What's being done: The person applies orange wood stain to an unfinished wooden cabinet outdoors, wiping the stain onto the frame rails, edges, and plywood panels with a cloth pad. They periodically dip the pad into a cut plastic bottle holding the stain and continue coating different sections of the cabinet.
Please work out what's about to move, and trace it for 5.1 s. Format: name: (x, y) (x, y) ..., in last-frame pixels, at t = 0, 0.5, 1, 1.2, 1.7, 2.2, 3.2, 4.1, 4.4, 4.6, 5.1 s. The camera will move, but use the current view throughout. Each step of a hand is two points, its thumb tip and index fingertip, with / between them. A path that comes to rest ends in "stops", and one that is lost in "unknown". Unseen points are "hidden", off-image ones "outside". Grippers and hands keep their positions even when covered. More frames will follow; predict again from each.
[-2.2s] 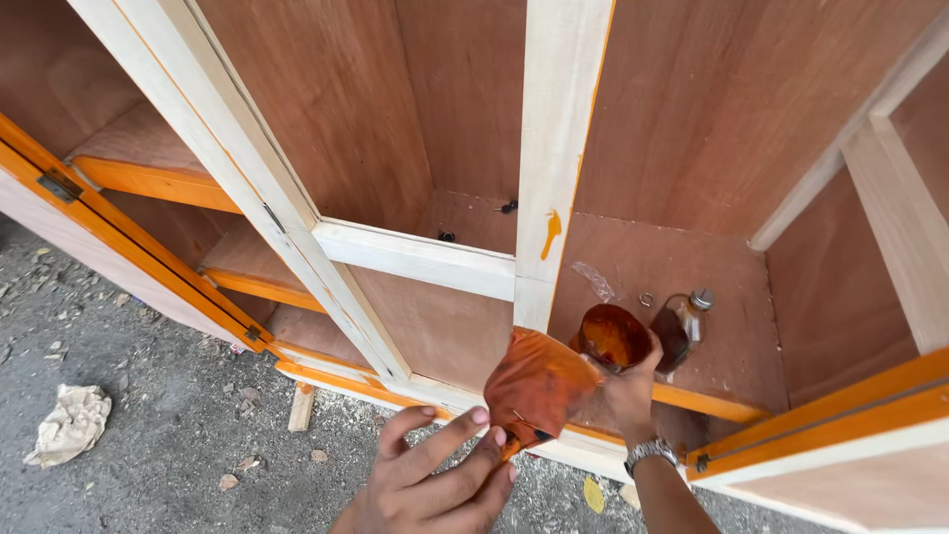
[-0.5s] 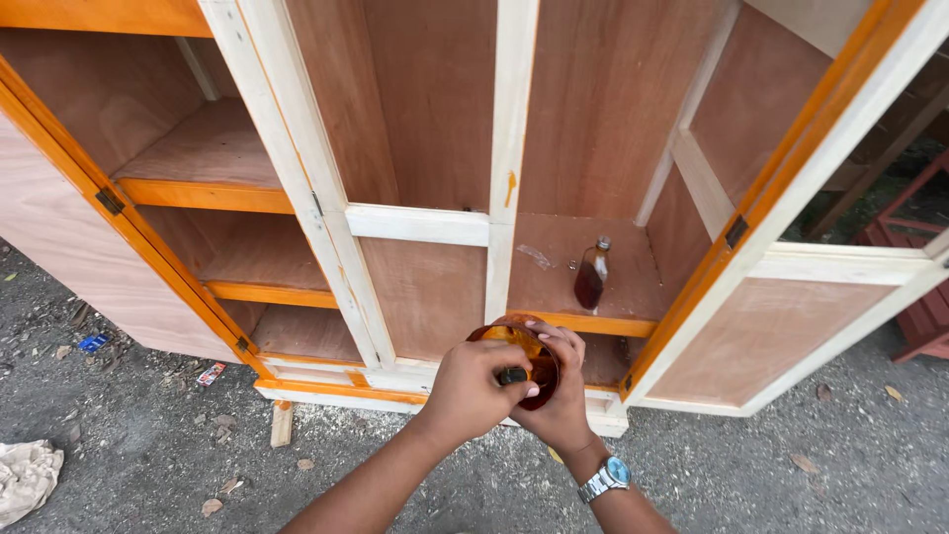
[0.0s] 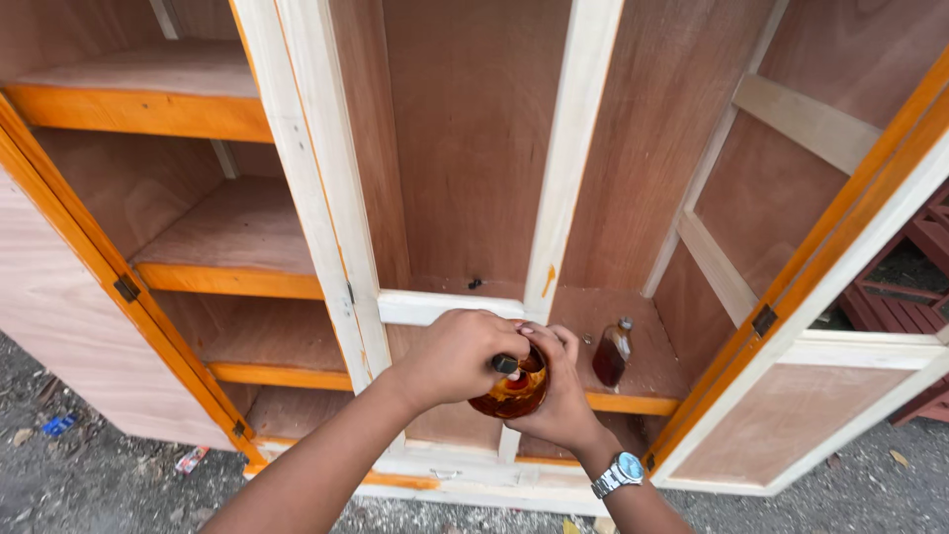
yellow-handled brush wrapped in cloth pad: (509, 368) (498, 367) (467, 319) (428, 293) (328, 239) (301, 226) (443, 54) outside outside outside outside
cut plastic bottle stain cup: (512, 386) (505, 347) (486, 331) (467, 302) (420, 264) (394, 218) (554, 119) (591, 88) (582, 89) (559, 83) (551, 106)
left hand: (505, 367)/(515, 362) (489, 375)/(496, 372) (473, 347)/(472, 324) (440, 321)/(432, 296) (328, 251)/(327, 221) (253, 246)/(272, 225) (378, 203)/(427, 98) outside outside outside outside
right hand: (503, 414)/(523, 334) (488, 386)/(496, 318) (471, 369)/(492, 290) (452, 344)/(483, 265) (407, 286)/(443, 214) (387, 259)/(419, 168) (533, 101)/(574, 40) (599, 76)/(628, 28) (590, 74)/(618, 33) (565, 75)/(595, 31) (532, 150)/(594, 45)

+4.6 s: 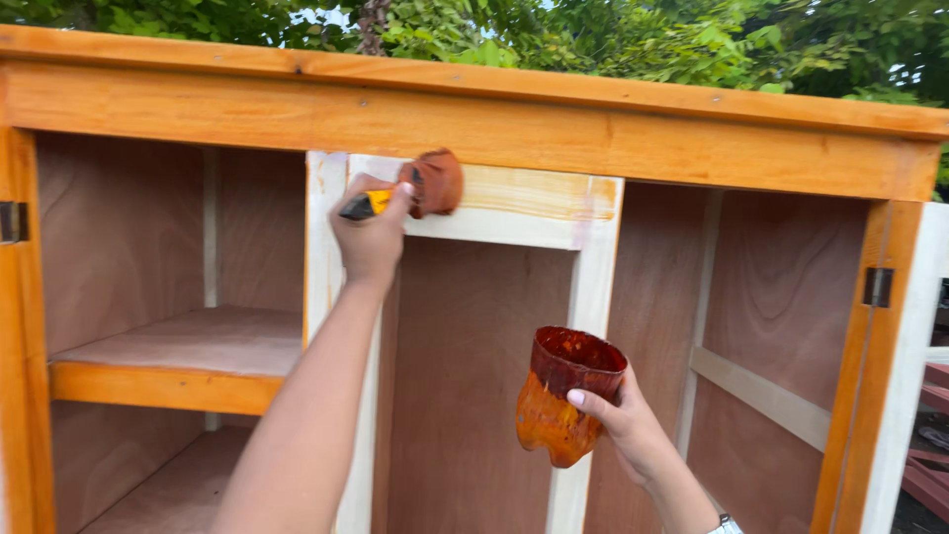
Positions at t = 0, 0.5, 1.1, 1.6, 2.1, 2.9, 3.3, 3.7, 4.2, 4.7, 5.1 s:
yellow-handled brush wrapped in cloth pad: (405, 194) (414, 242) (696, 515) outside (684, 522) (666, 505) (636, 481) (511, 271) (386, 195) (486, 233) (337, 167)
cut plastic bottle stain cup: (569, 395) (568, 417) (705, 514) (705, 533) (669, 527) (666, 514) (624, 455) (603, 383) (619, 354) (637, 332) (620, 344)
left hand: (403, 186)/(391, 197) (427, 237)/(414, 237) (702, 531)/(701, 516) outside outside/(693, 522) (678, 528)/(678, 516) (652, 499)/(647, 478) (511, 259)/(496, 260) (383, 179)/(369, 192) (512, 261)/(512, 251) (370, 187)/(371, 179)
right hand: (577, 396)/(589, 356) (557, 455)/(594, 372) outside/(715, 474) outside/(718, 511) outside/(681, 486) (631, 518)/(694, 476) (603, 505)/(651, 425) (588, 404)/(624, 345) (604, 363)/(634, 319) (620, 344)/(651, 300) (604, 355)/(637, 311)

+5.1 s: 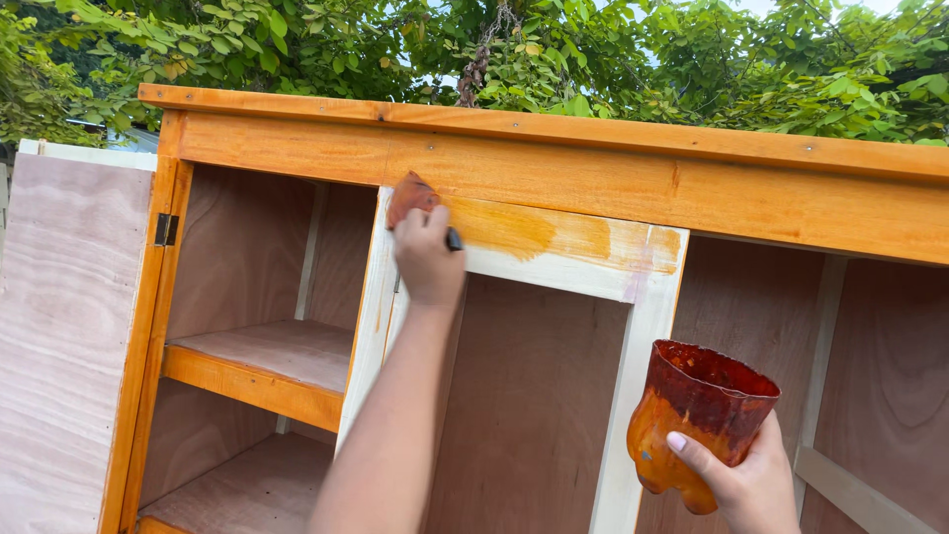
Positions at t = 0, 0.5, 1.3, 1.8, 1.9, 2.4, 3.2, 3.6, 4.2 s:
yellow-handled brush wrapped in cloth pad: (423, 212) (431, 210) (580, 250) (616, 245) (609, 242) (557, 238) (627, 218) (578, 214) (517, 185)
cut plastic bottle stain cup: (697, 423) (711, 412) (814, 458) (723, 441) (700, 439) (633, 420) (619, 428) (612, 434) (605, 432)
left hand: (450, 232)/(451, 225) (451, 219)/(453, 211) (576, 237)/(554, 237) (605, 228)/(579, 221) (605, 226)/(578, 219) (551, 218)/(527, 211) (615, 198)/(587, 197) (568, 194)/(543, 192) (522, 170)/(502, 172)
right hand: (676, 433)/(723, 388) (688, 424)/(735, 385) (793, 462)/(838, 422) (711, 458)/(741, 404) (700, 463)/(715, 400) (656, 450)/(646, 378) (640, 462)/(636, 383) (629, 465)/(625, 388) (619, 466)/(614, 389)

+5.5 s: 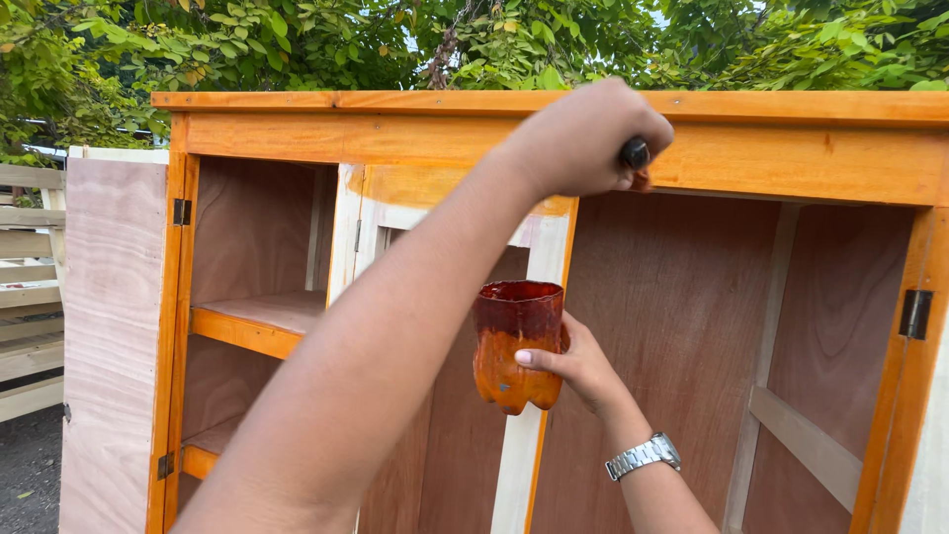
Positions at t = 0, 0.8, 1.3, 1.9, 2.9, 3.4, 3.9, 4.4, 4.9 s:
yellow-handled brush wrapped in cloth pad: (636, 163) (532, 214) (391, 221) (497, 267) (475, 246) (442, 237) (531, 228) (492, 222) (352, 207)
cut plastic bottle stain cup: (517, 346) (553, 352) (559, 350) (587, 355) (616, 349) (690, 361) (648, 353) (666, 360) (645, 351)
left hand: (627, 174)/(626, 153) (528, 203)/(515, 205) (388, 211)/(376, 217) (510, 285)/(509, 295) (498, 263)/(495, 259) (442, 230)/(427, 238) (532, 217)/(516, 228) (493, 211)/(477, 220) (350, 195)/(337, 201)
right hand: (522, 358)/(522, 310) (549, 369)/(568, 326) (549, 362)/(573, 335) (583, 366)/(605, 336) (610, 365)/(636, 329) (684, 378)/(711, 343) (637, 368)/(664, 332) (653, 373)/(678, 338) (629, 366)/(657, 326)

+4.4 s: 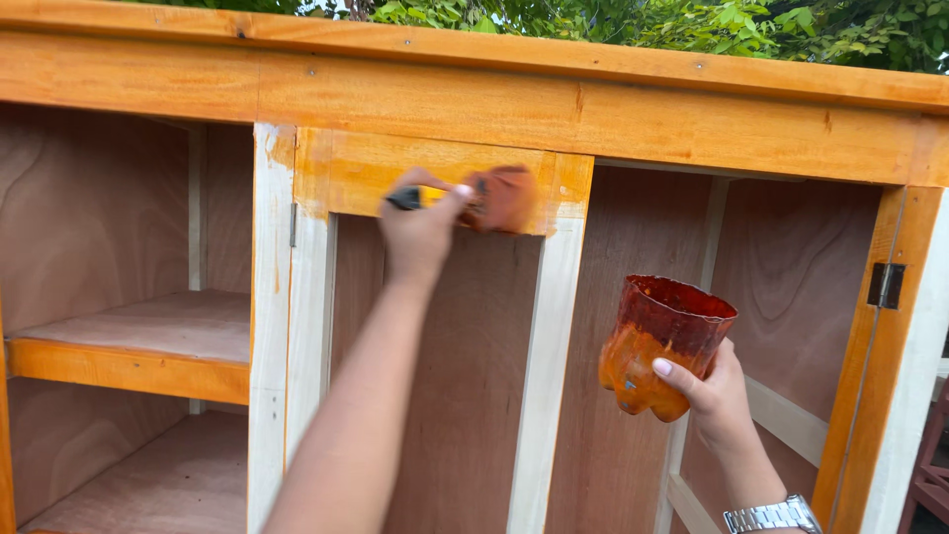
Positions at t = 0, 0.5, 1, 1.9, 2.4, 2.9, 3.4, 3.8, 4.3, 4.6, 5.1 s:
yellow-handled brush wrapped in cloth pad: (464, 199) (262, 178) (496, 188) (572, 214) (548, 324) (521, 486) outside outside outside outside outside
cut plastic bottle stain cup: (663, 346) (643, 338) (651, 342) (671, 376) (655, 397) (650, 455) outside outside outside outside outside
left hand: (465, 184)/(445, 196) (258, 161)/(238, 170) (537, 211)/(531, 199) (577, 230)/(573, 229) (548, 340)/(542, 340) (516, 503)/(511, 501) outside outside outside outside outside
right hand: (658, 363)/(667, 320) (636, 358)/(647, 310) (649, 364)/(661, 316) (670, 391)/(680, 347) (660, 417)/(661, 369) (626, 494)/(662, 430) outside outside outside outside outside

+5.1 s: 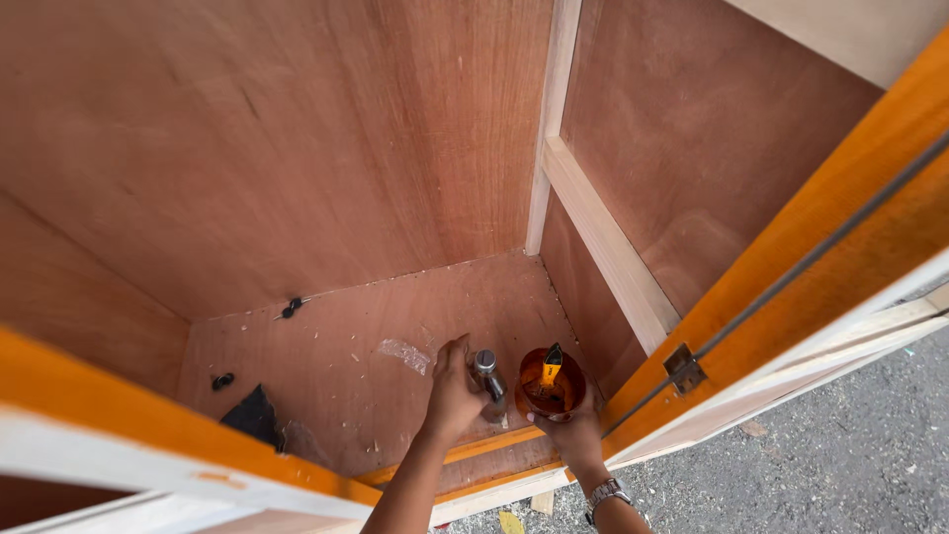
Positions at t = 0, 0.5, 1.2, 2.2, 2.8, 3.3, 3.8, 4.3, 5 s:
yellow-handled brush wrapped in cloth pad: (550, 374) (535, 360) (539, 369) (520, 344) (477, 293) (522, 326) (507, 325) stops
cut plastic bottle stain cup: (550, 384) (538, 368) (546, 368) (534, 353) (482, 333) (512, 344) (506, 338) stops
small glass bottle of stain: (491, 387) (491, 387) (491, 387) (496, 388) (497, 406) (546, 407) (540, 426) (524, 415) (527, 398)
left hand: (485, 389)/(470, 335) (504, 376)/(503, 358) (525, 365)/(540, 361) (488, 386)/(502, 358) (474, 312)/(453, 318) (511, 384)/(485, 332) (490, 388)/(465, 345) (508, 383)/(522, 368) (500, 362)/(513, 354)
right hand: (531, 415)/(575, 369) (519, 402)/(558, 358) (520, 402)/(565, 358) (466, 416)/(508, 376) (479, 424)/(502, 402) (527, 429)/(550, 407) (524, 450)/(544, 425) (508, 433)/(520, 402) (513, 416)/(526, 391)

